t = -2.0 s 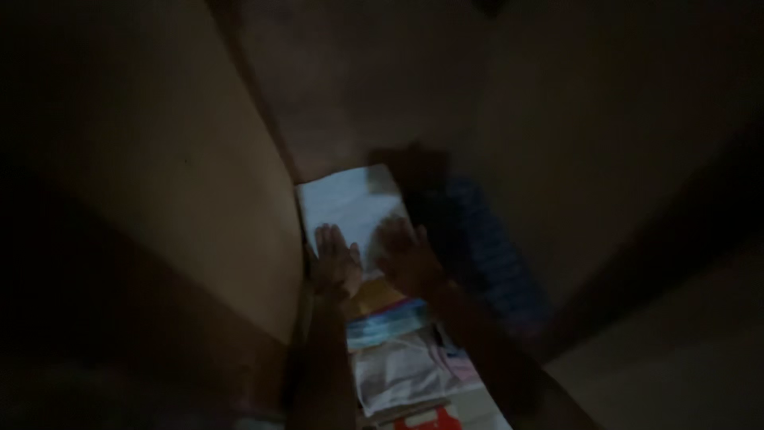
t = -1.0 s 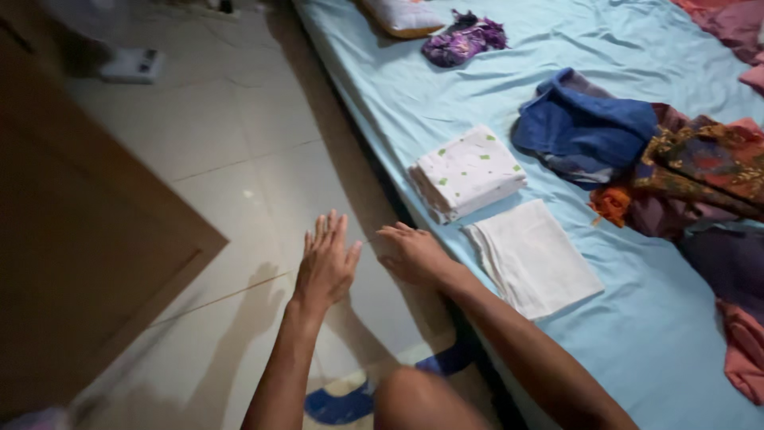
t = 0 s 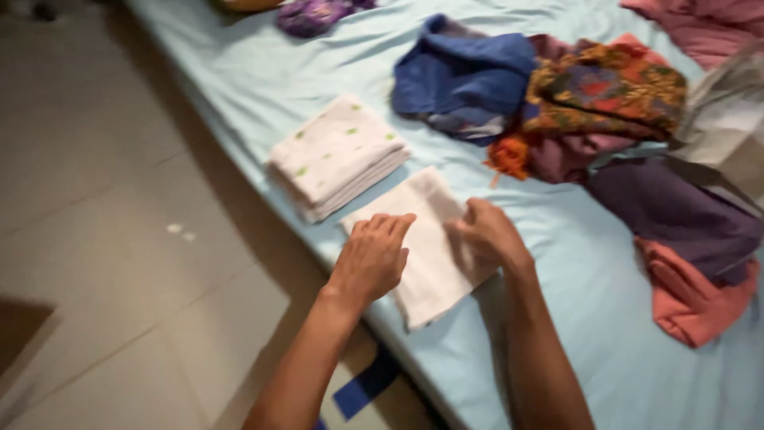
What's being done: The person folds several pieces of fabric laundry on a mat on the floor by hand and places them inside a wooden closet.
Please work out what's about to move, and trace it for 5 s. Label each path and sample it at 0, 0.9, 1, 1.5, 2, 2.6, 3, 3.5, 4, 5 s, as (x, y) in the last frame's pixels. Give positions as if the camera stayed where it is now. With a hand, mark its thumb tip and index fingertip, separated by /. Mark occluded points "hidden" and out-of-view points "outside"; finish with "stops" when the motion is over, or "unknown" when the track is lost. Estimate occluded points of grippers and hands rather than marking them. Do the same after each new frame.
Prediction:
plain white cloth: (420, 247) (426, 215) (429, 207) (228, 286) outside outside outside outside outside outside
left hand: (406, 252)/(410, 217) (465, 213)/(458, 216) (440, 207)/(443, 220) (92, 361)/(109, 352) outside outside outside outside outside outside
right hand: (452, 222)/(468, 217) (463, 183)/(456, 191) (459, 181)/(452, 182) (344, 256)/(343, 264) (240, 363)/(235, 366) outside (233, 413)/(234, 374) (219, 404)/(207, 383) outside outside

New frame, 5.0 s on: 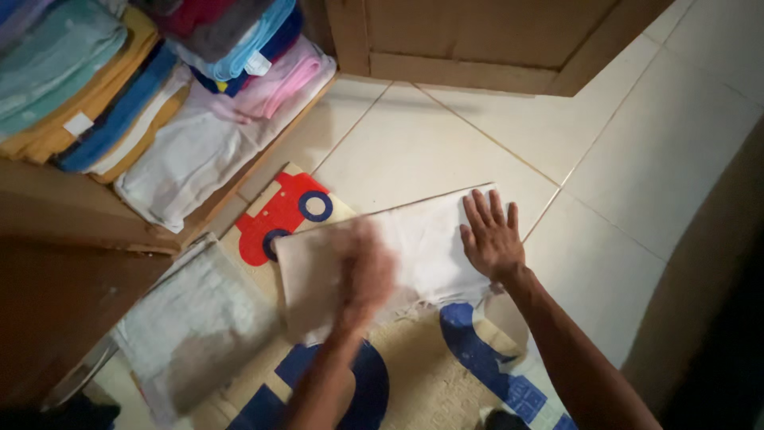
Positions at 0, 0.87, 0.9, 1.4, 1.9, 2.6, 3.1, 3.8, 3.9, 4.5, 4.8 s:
plain white cloth: (394, 260) (394, 260) (394, 260) (398, 260) (406, 207) (414, 264) stops
left hand: (382, 267)/(364, 260) (398, 274)/(380, 238) (410, 278)/(395, 241) (318, 254)/(301, 229) (279, 251)/(285, 232) (394, 277)/(383, 242) (380, 276)/(368, 239) (436, 286)/(429, 250) (390, 274)/(380, 240) (424, 300)/(420, 268) (321, 270)/(300, 245)
right hand: (465, 230)/(471, 198) (465, 228)/(471, 197) (466, 227)/(471, 197) (454, 233)/(456, 187) (525, 219)/(529, 214) (417, 275)/(419, 241) (438, 261)/(444, 230) (469, 250)/(475, 222) (469, 249)/(475, 222) (473, 247)/(478, 220) (468, 248)/(472, 223)

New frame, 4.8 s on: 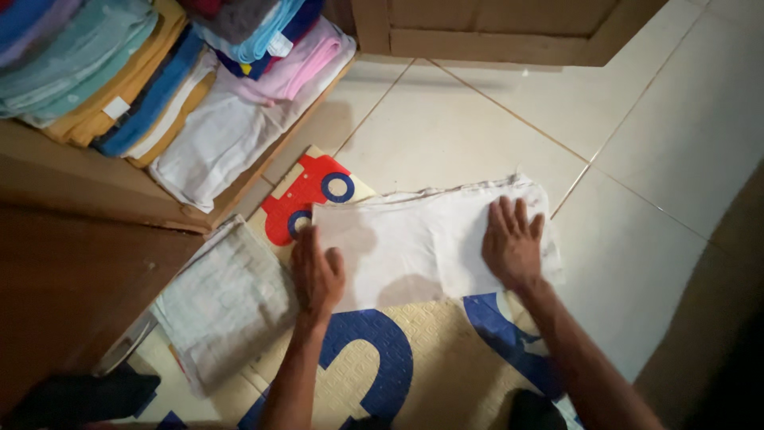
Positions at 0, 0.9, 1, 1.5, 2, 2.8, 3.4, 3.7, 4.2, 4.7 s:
plain white cloth: (433, 244) (477, 232) (486, 234) (489, 234) (493, 240) (492, 230) (492, 230) (492, 230) (423, 248) (413, 245)
left hand: (339, 247)/(318, 222) (450, 208)/(445, 201) (504, 206)/(493, 197) (582, 239)/(573, 225) (525, 202)/(524, 185) (523, 245)/(520, 210) (506, 248)/(500, 211) (471, 220)/(445, 187) (395, 254)/(362, 231) (394, 221)/(371, 192)
right hand: (490, 225)/(494, 199) (464, 282)/(457, 274) (497, 280)/(490, 277) (569, 285)/(557, 284) (577, 259)/(574, 269) (529, 250)/(552, 224) (512, 221)/(524, 190) (510, 222)/(522, 191) (439, 241)/(447, 207) (400, 253)/(401, 220)

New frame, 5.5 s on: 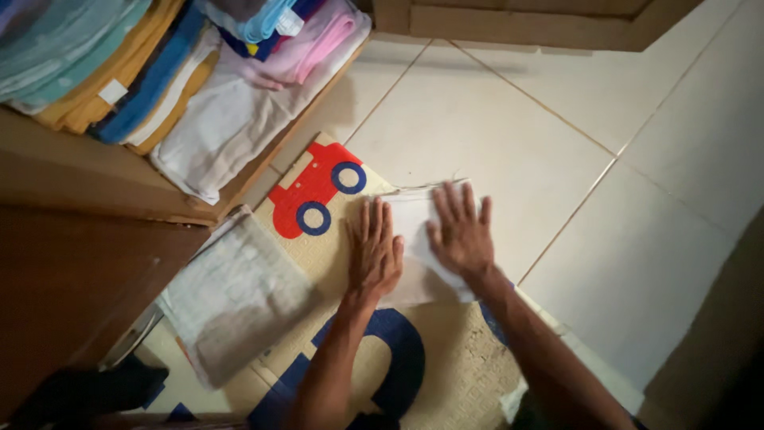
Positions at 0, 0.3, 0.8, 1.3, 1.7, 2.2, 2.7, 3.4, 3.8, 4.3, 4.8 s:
plain white cloth: (420, 245) (419, 239) (435, 198) (433, 237) (433, 237) (433, 237) (433, 237) (438, 244) (421, 247) (235, 181) outside
left hand: (400, 240)/(384, 206) (369, 215)/(341, 183) (380, 231)/(387, 211) (415, 230)/(411, 199) (410, 238)/(400, 203) (460, 242)/(430, 204) (406, 244)/(375, 213) (401, 268)/(388, 258) (390, 261)/(384, 252) (209, 204)/(160, 202) outside
right hand: (427, 227)/(435, 191) (441, 215)/(447, 193) (490, 221)/(488, 208) (420, 245)/(426, 208) (434, 226)/(444, 191) (441, 236)/(448, 200) (440, 234)/(447, 198) (429, 213)/(434, 201) (436, 215)/(432, 195) (303, 126)/(285, 105) outside

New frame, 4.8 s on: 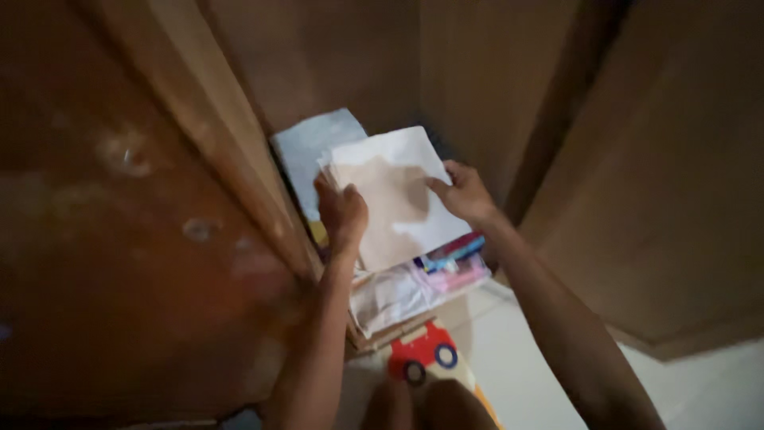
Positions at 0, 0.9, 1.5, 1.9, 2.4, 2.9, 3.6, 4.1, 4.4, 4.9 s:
plain white cloth: (394, 197) (320, 168) (355, 164) (355, 164) hidden hidden hidden hidden hidden hidden
left hand: (349, 190)/(316, 185) (279, 175)/(245, 158) (430, 302)/(421, 275) (518, 385)/(505, 354) outside outside outside unknown
right hand: (427, 180)/(427, 177) (351, 170)/(352, 157) (466, 303)/(464, 294) (519, 377)/(507, 362) outside outside unknown

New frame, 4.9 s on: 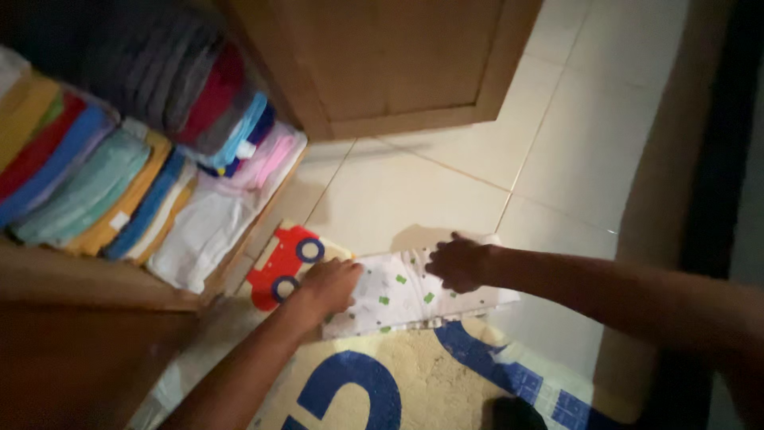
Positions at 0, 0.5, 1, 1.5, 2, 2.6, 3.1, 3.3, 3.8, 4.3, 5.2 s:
white cloth with green print: (412, 289) (411, 286) (398, 307) (382, 271) stops
left hand: (349, 298)/(357, 275) (380, 320)/(384, 298) (346, 276)/(349, 273) (364, 286)/(359, 259) (363, 295)/(344, 262) (403, 263)/(386, 234) (331, 230)/(308, 211) (386, 267)/(372, 239) (318, 263)/(301, 242) (345, 282)/(332, 256) (361, 293)/(342, 263)
right hand: (446, 289)/(438, 271) (439, 320)/(412, 281) (454, 272)/(438, 272) (363, 285)/(365, 249) (412, 234)/(427, 205) (388, 244)/(390, 213) (389, 239)/(389, 214) (392, 240)/(391, 214) (396, 240)/(395, 215) (412, 260)/(410, 235) (416, 271)/(419, 246)

